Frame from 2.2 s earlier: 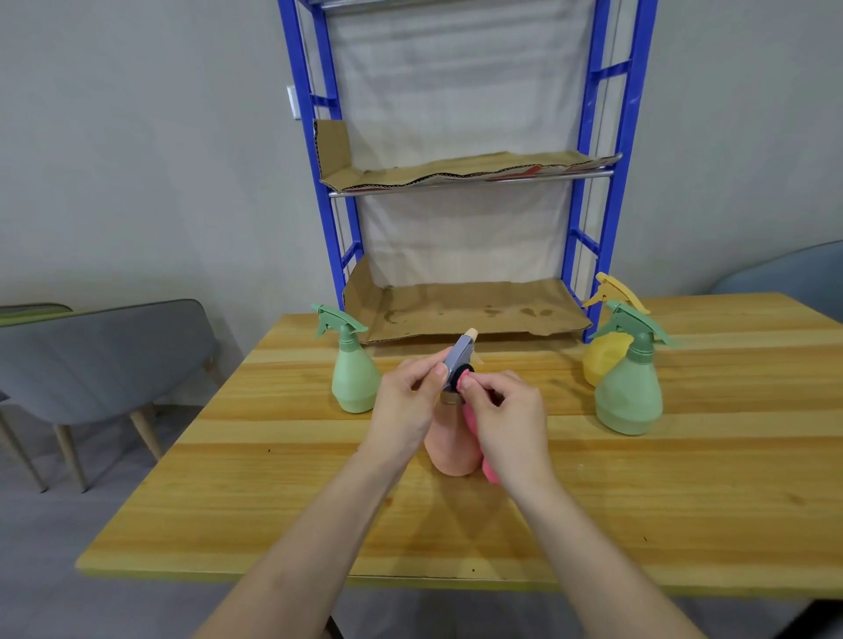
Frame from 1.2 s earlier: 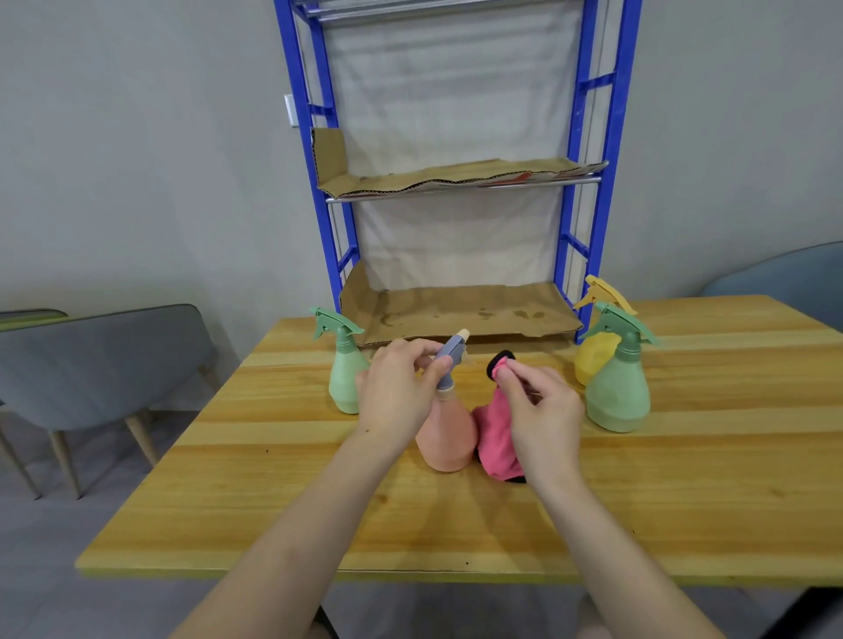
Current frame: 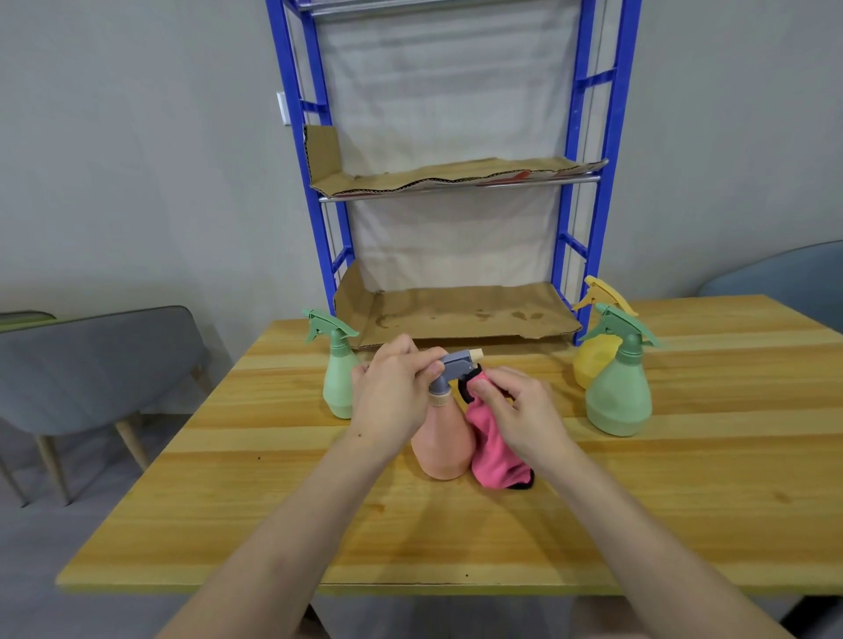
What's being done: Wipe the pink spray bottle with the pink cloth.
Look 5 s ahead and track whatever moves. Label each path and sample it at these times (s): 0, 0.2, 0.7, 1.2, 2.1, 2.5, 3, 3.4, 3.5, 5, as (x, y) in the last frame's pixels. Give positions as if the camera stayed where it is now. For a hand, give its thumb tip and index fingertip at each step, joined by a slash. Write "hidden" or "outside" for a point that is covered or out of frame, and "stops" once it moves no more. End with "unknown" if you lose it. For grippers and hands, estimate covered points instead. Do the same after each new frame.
pink cloth with black trim: (494, 441) (498, 443) (497, 444) (497, 446) (488, 450) (462, 433) (463, 438) (464, 449) (467, 451) (472, 456)
left hand: (435, 358)/(451, 360) (436, 358)/(452, 360) (436, 359)/(451, 352) (439, 359)/(451, 358) (402, 369)/(411, 358) (421, 397)/(426, 388) (430, 390)/(433, 389) (430, 391)/(431, 388) (432, 390)/(431, 389) (437, 394)/(432, 390)
right hand: (476, 382)/(471, 398) (485, 391)/(475, 397) (487, 389)/(479, 398) (489, 396)/(480, 400) (490, 407)/(482, 401) (456, 440)/(452, 415) (453, 429)/(453, 402) (457, 428)/(450, 407) (457, 430)/(453, 409) (458, 447)/(462, 415)

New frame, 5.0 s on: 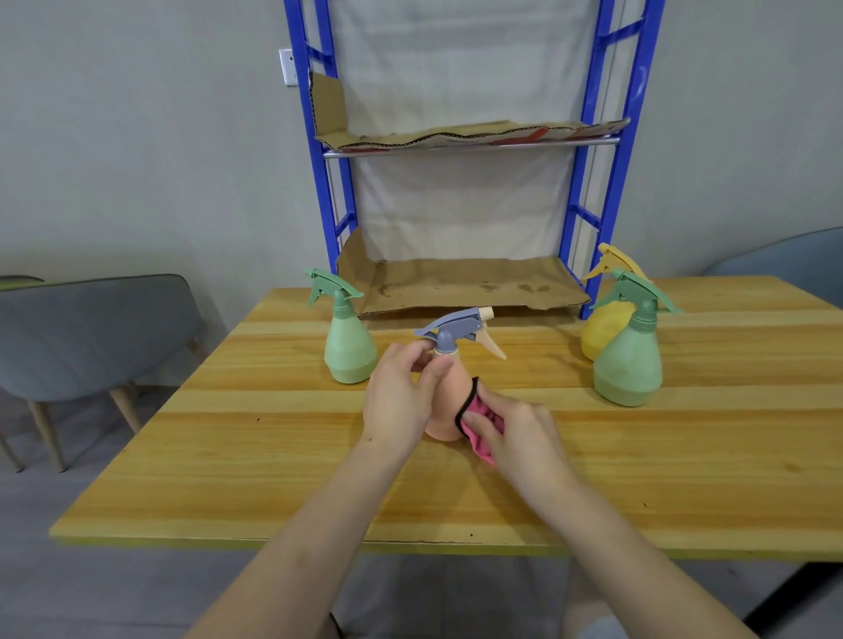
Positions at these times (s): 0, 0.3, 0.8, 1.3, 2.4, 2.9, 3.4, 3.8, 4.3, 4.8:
pink cloth with black trim: (478, 420) (464, 394) (463, 395) (465, 396) (482, 416) (487, 422) (491, 427) stops
left hand: (445, 355)/(439, 353) (448, 363)/(443, 349) (451, 362)/(450, 350) (449, 366)/(443, 352) (449, 371)/(442, 352) (454, 371)/(446, 350) (452, 370)/(444, 347) (444, 371)/(443, 354) (451, 381)/(443, 354) (458, 374)/(453, 360)
right hand: (464, 410)/(469, 379) (455, 386)/(452, 355) (460, 395)/(467, 350) (461, 395)/(468, 348) (466, 402)/(470, 401) (469, 407)/(471, 386) (473, 411)/(470, 366) (471, 415)/(476, 362) (473, 416)/(476, 367) (478, 416)/(481, 371)

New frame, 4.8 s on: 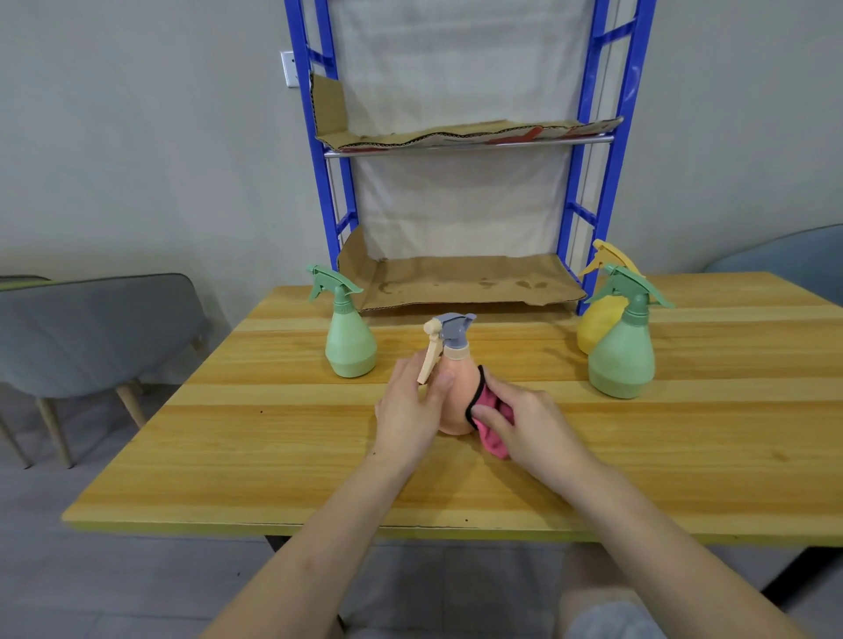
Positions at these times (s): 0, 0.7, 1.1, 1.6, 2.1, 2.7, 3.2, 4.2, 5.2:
pink spray bottle: (457, 378) (454, 378) (459, 376) (457, 376) (458, 374) (463, 372) (448, 379) (457, 347) (476, 337)
pink cloth with black trim: (490, 415) (482, 400) (491, 413) (489, 413) (491, 413) (486, 412) (487, 420) (477, 401) (491, 415)
left hand: (453, 365)/(449, 352) (451, 368)/(443, 348) (454, 373)/(444, 347) (456, 368)/(441, 344) (455, 366)/(449, 345) (470, 357)/(453, 338) (434, 340)/(436, 342) (444, 321)/(460, 315) (445, 295)/(474, 308)
right hand: (473, 407)/(477, 363) (461, 387)/(464, 339) (473, 405)/(474, 360) (472, 406)/(470, 357) (475, 403)/(472, 358) (476, 401)/(474, 358) (482, 400)/(480, 371) (477, 374)/(473, 334) (489, 386)/(501, 331)

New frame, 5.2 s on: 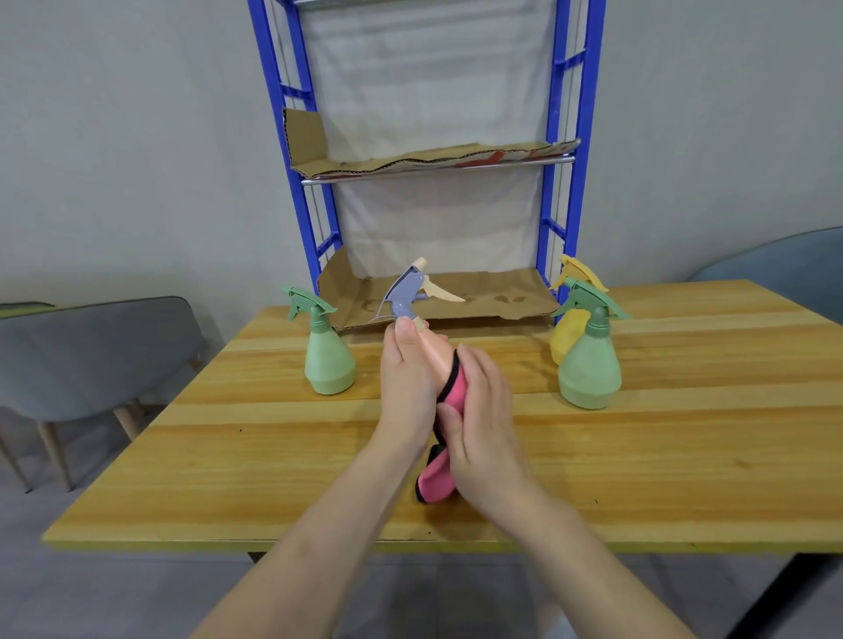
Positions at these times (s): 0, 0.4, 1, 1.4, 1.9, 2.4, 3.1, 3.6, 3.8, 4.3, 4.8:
pink spray bottle: (433, 353) (431, 368) (419, 369) (413, 364) (412, 366) (394, 356) (388, 341) (396, 336) (407, 336) (404, 325) (430, 335)
pink cloth with black trim: (447, 428) (466, 443) (457, 437) (440, 440) (457, 437) (443, 434) (442, 427) (442, 424) (456, 420) (457, 428) (500, 413)
left hand: (402, 314)/(432, 325) (404, 313)/(424, 315) (416, 313)/(429, 326) (401, 307)/(427, 325) (411, 315)/(428, 309) (411, 314)/(417, 320) (403, 304)/(427, 315) (415, 296)/(433, 321) (424, 303)/(444, 312) (399, 289)/(415, 277) (435, 305)/(443, 306)
right hand: (444, 400)/(458, 347) (487, 371)/(463, 365) (476, 363)/(454, 354) (439, 394)/(456, 344) (475, 362)/(457, 354) (446, 369)/(446, 336) (445, 375)/(458, 325) (451, 378)/(460, 330) (470, 345)/(456, 324) (477, 370)/(462, 348) (529, 355)/(512, 339)

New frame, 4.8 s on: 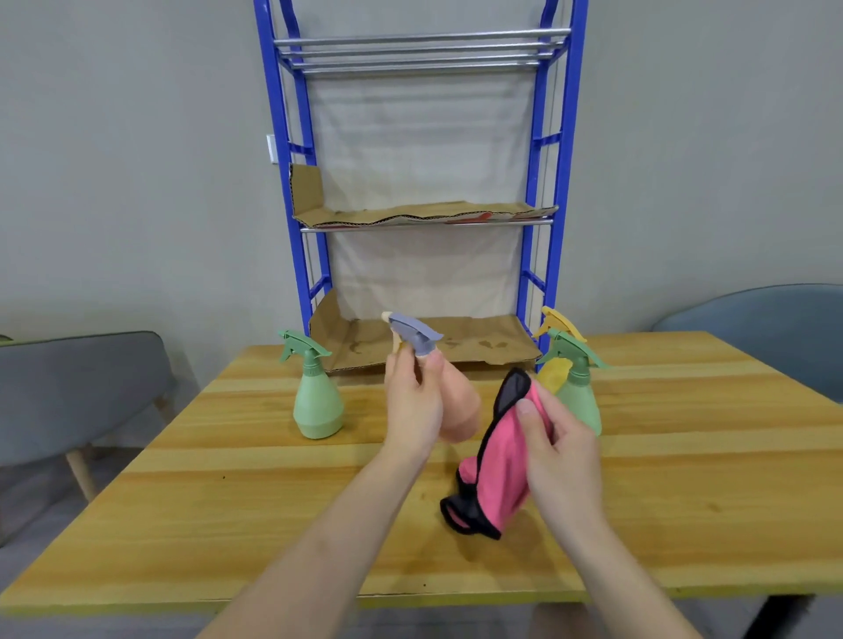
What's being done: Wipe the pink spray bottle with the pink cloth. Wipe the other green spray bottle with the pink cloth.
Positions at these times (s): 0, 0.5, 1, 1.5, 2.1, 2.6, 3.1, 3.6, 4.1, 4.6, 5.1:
pink spray bottle: (445, 387) (505, 392) (528, 374) (491, 364) stops
pink cloth with black trim: (498, 458) (577, 459) (573, 456) (458, 435) (383, 432) (390, 432) (441, 414) (469, 430) (457, 446) (456, 447) (468, 448)
green spray bottle: (316, 390) (316, 390) (316, 390) (316, 390) (316, 390) (320, 396) (357, 414) (417, 439) (415, 437) (417, 437) (422, 437)
left hand: (432, 352)/(440, 353) (505, 372)/(493, 370) (526, 360)/(508, 353) (382, 369)/(381, 354) (271, 330)/(279, 322) (277, 338)/(288, 340) (329, 349)/(339, 350) (382, 368)/(386, 366) (378, 363)/(387, 366) (381, 369)/(389, 370) (384, 367)/(391, 373)
right hand: (523, 403)/(508, 387) (592, 393)/(579, 406) (579, 390)/(566, 387) (462, 355)/(451, 369) (385, 350)/(368, 352) (392, 352)/(380, 344) (438, 326)/(436, 319) (425, 349)/(415, 346) (414, 378)/(411, 376) (397, 378)/(393, 373) (442, 385)/(441, 389)

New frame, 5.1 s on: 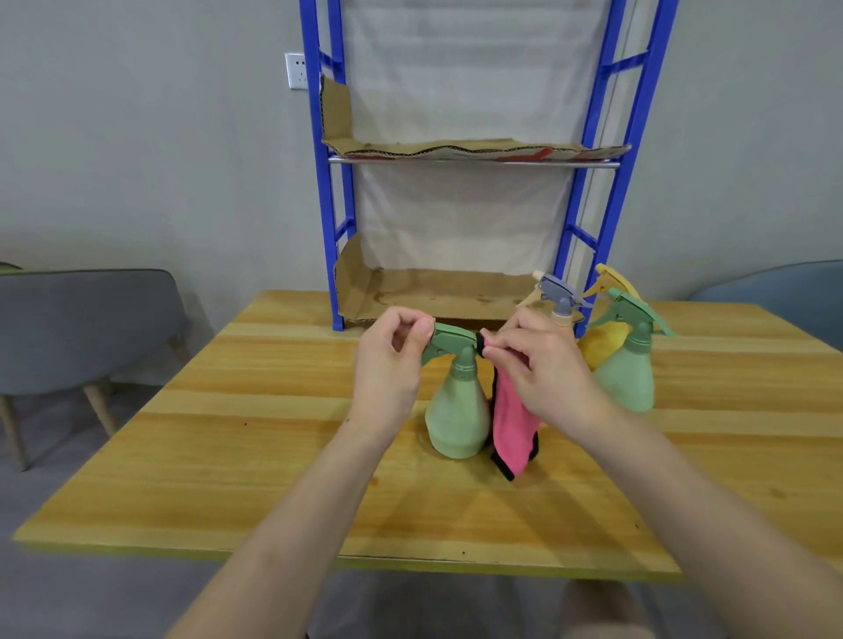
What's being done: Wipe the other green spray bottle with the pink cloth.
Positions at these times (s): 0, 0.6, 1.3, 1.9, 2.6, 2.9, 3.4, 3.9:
pink cloth with black trim: (514, 414) (536, 350) (503, 345) (492, 391) (491, 390) (486, 389) (486, 390) (493, 386)
right hand: (488, 344)/(486, 348) (525, 258)/(510, 255) (477, 272)/(469, 277) (463, 338)/(463, 342) (457, 339)/(445, 343) (439, 354)/(438, 335) (445, 356)/(445, 334) (468, 360)/(444, 330)

